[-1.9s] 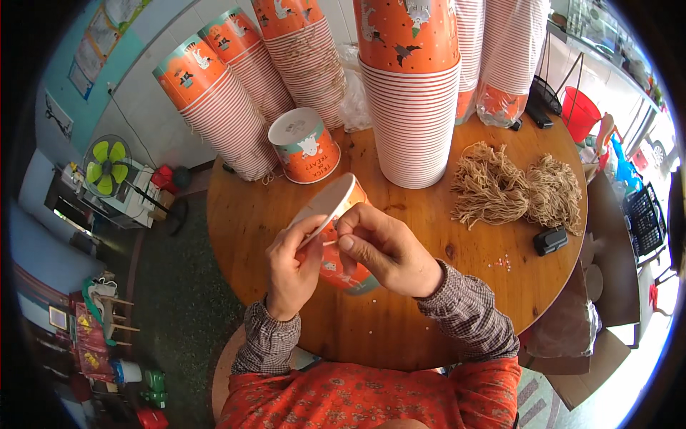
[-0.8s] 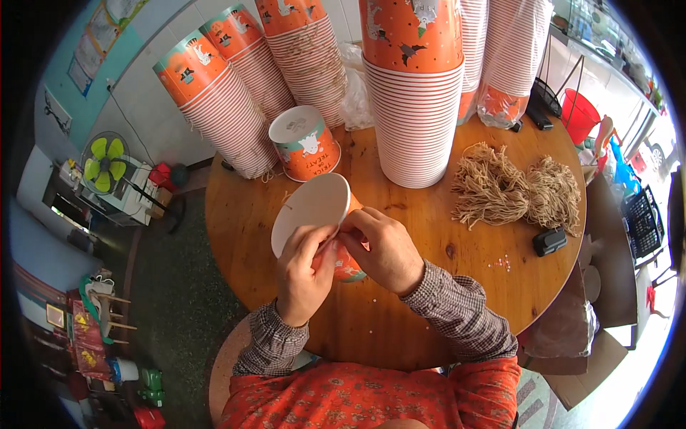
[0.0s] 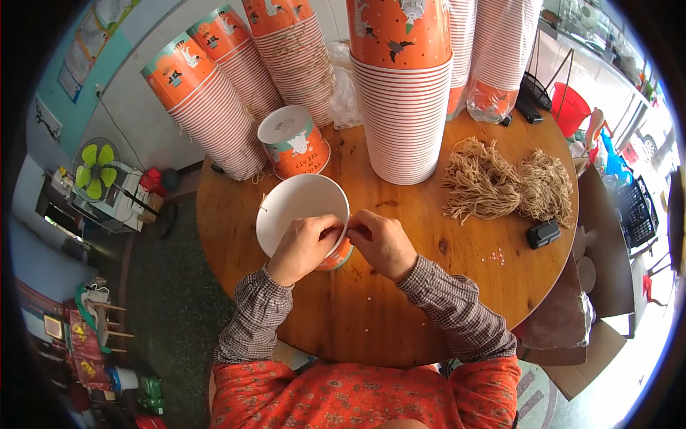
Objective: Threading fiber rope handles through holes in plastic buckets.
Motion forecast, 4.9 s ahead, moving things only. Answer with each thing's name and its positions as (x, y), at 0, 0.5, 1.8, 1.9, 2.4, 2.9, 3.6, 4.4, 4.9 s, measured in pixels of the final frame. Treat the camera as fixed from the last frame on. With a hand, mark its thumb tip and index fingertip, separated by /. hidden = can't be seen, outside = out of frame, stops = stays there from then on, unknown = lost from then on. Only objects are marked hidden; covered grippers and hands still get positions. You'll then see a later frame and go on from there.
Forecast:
orange Halloween bucket: (307, 220) (320, 218) (337, 223) (341, 225) (345, 227) (355, 230) stops
tan fiber rope strand: (348, 230) (341, 221) (389, 205) (387, 210) (354, 209) (362, 203) (375, 217) (367, 225) (364, 223)
left hand: (336, 231)/(337, 227) (324, 221)/(324, 219) (341, 266)/(341, 262) (343, 268)/(342, 266) (339, 259)/(339, 259) (352, 267)/(352, 263) (357, 266)/(356, 262) (348, 265)/(344, 261) (349, 268)/(343, 261)
right hand: (350, 232)/(352, 226) (365, 224)/(367, 213) (389, 243)/(385, 225) (391, 223)/(389, 216) (367, 240)/(366, 230) (362, 242)/(358, 235) (381, 262)/(374, 248) (391, 267)/(392, 261) (357, 267)/(355, 260)

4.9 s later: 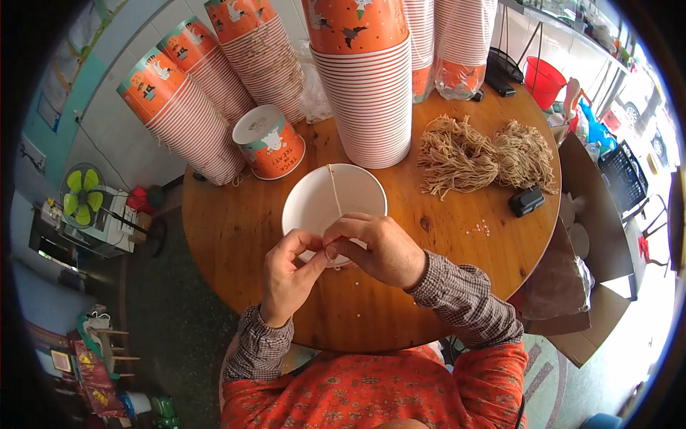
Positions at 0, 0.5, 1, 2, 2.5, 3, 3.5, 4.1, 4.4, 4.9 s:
orange Halloween bucket: (334, 212) (334, 213) (339, 214) (335, 206) (345, 210) (345, 210) (344, 209) (349, 216) (358, 227) (363, 229)
tan fiber rope strand: (339, 205) (339, 204) (352, 207) (339, 203) (350, 208) (350, 206) (355, 206) (358, 207) (361, 192) (368, 190)
left hand: (330, 251)/(323, 245) (324, 248)/(320, 241) (317, 247)/(318, 244) (320, 245)/(327, 247) (333, 247)/(337, 246) (335, 252)/(330, 249) (336, 264)/(333, 263) (347, 254)/(347, 237) (357, 262)/(355, 247) (365, 265)/(360, 257)
right hand: (336, 248)/(334, 241) (338, 241)/(337, 234) (339, 252)/(341, 247) (343, 243)/(341, 233) (349, 249)/(351, 240) (363, 241)/(365, 236) (369, 231)/(372, 226) (352, 253)/(357, 238) (354, 247)/(352, 227) (354, 247)/(354, 225)

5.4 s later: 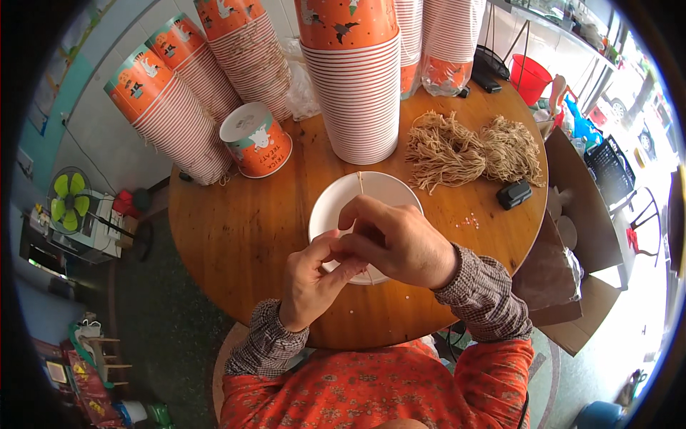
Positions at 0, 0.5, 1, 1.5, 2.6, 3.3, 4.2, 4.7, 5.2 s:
orange Halloween bucket: (364, 225) (368, 228) (375, 233) (343, 209) (249, 120) (255, 135) (255, 146) stops
tan fiber rope strand: (361, 187) (386, 210) (396, 203) (397, 219) hidden hidden hidden hidden hidden
orange Halloween bucket: (347, 20) (347, 20) (347, 20) (347, 20) (347, 20) (347, 20) (348, 0) (347, 4) (355, 4)
left hand: (358, 260)/(350, 239) (364, 276)/(359, 276) (367, 292)/(368, 294) (345, 260)/(344, 253) (227, 158)/(229, 156) (234, 115)/(209, 108) outside outside outside
right hand: (347, 244)/(350, 227) (377, 163)/(377, 164) (394, 138)/(396, 127) (401, 268)/(398, 263) (387, 206)/(380, 205) (388, 207)/(381, 206) (385, 203)/(378, 201) (379, 144)/(387, 112) (374, 101)/(376, 63)

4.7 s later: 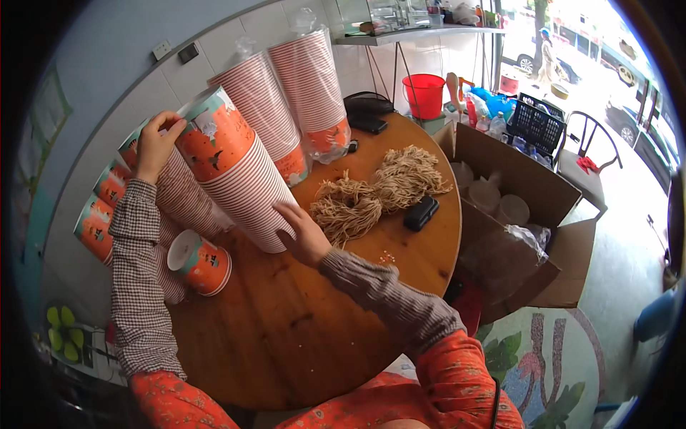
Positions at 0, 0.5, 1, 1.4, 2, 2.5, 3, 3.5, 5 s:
orange Halloween bucket: (214, 135) (220, 134) (217, 132) (215, 129) (98, 118) (250, 304) (247, 298) (230, 298) (230, 298)
tan fiber rope strand: hidden hidden hidden hidden hidden hidden (349, 211) (315, 253) (317, 271)
left hand: (179, 122)/(178, 119) (189, 118)/(187, 120) (187, 116)/(184, 118) (186, 107)/(185, 108) (55, 153)/(62, 141) (231, 327)/(237, 319) (250, 335)/(248, 333) (285, 343)/(287, 338) (274, 333)/(264, 328)
right hand: (280, 233)/(276, 206) (265, 200)/(253, 171) (256, 181)/(242, 162) (255, 177)/(240, 163) (272, 175)/(258, 160) (360, 210)/(357, 205) (345, 218)/(347, 216) (316, 255)/(319, 253) (298, 301)/(297, 302)

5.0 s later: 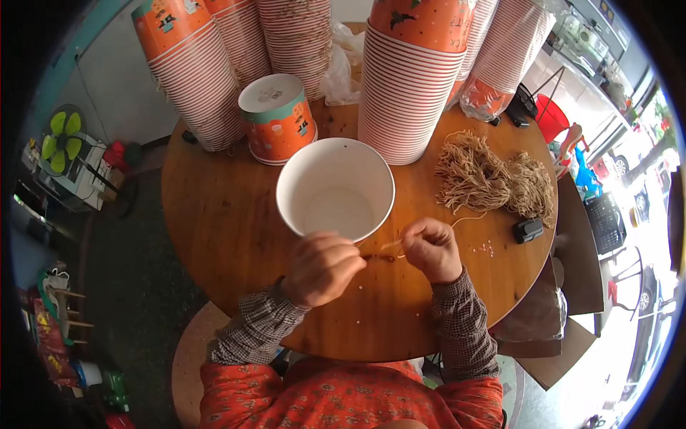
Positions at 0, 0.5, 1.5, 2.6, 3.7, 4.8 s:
orange Halloween bucket: (336, 191) (336, 191) (376, 187) (374, 189) (352, 194) (357, 199)
tan fiber rope strand: (454, 223) (409, 234) (471, 219) (472, 221) (459, 231) (427, 202)
left hand: (359, 264)/(361, 256) (261, 199)/(266, 183) (370, 233)/(370, 227) (376, 238)/(379, 230) (397, 202)/(401, 194) (419, 192)/(417, 194)
right hand: (406, 240)/(406, 241) (444, 199)/(441, 198) (438, 205)/(434, 200) (434, 205)/(429, 199) (406, 209)/(406, 201) (435, 217)/(434, 209)

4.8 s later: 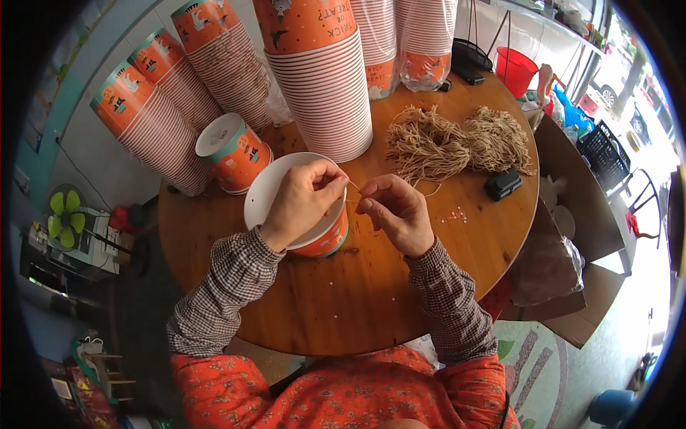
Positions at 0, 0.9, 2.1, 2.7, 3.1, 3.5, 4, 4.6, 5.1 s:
tan fiber rope strand: (356, 189) (365, 216) (376, 223) (359, 196) (361, 195) (353, 200) (354, 202) (355, 201) (355, 196)
left hand: (345, 182)/(347, 185) (353, 191)/(356, 198) (359, 197)/(361, 202) (350, 198)/(349, 197) (356, 198)/(354, 201) (348, 193)/(348, 198) (347, 200)/(346, 193) (344, 201)/(348, 202) (344, 193)/(350, 195)

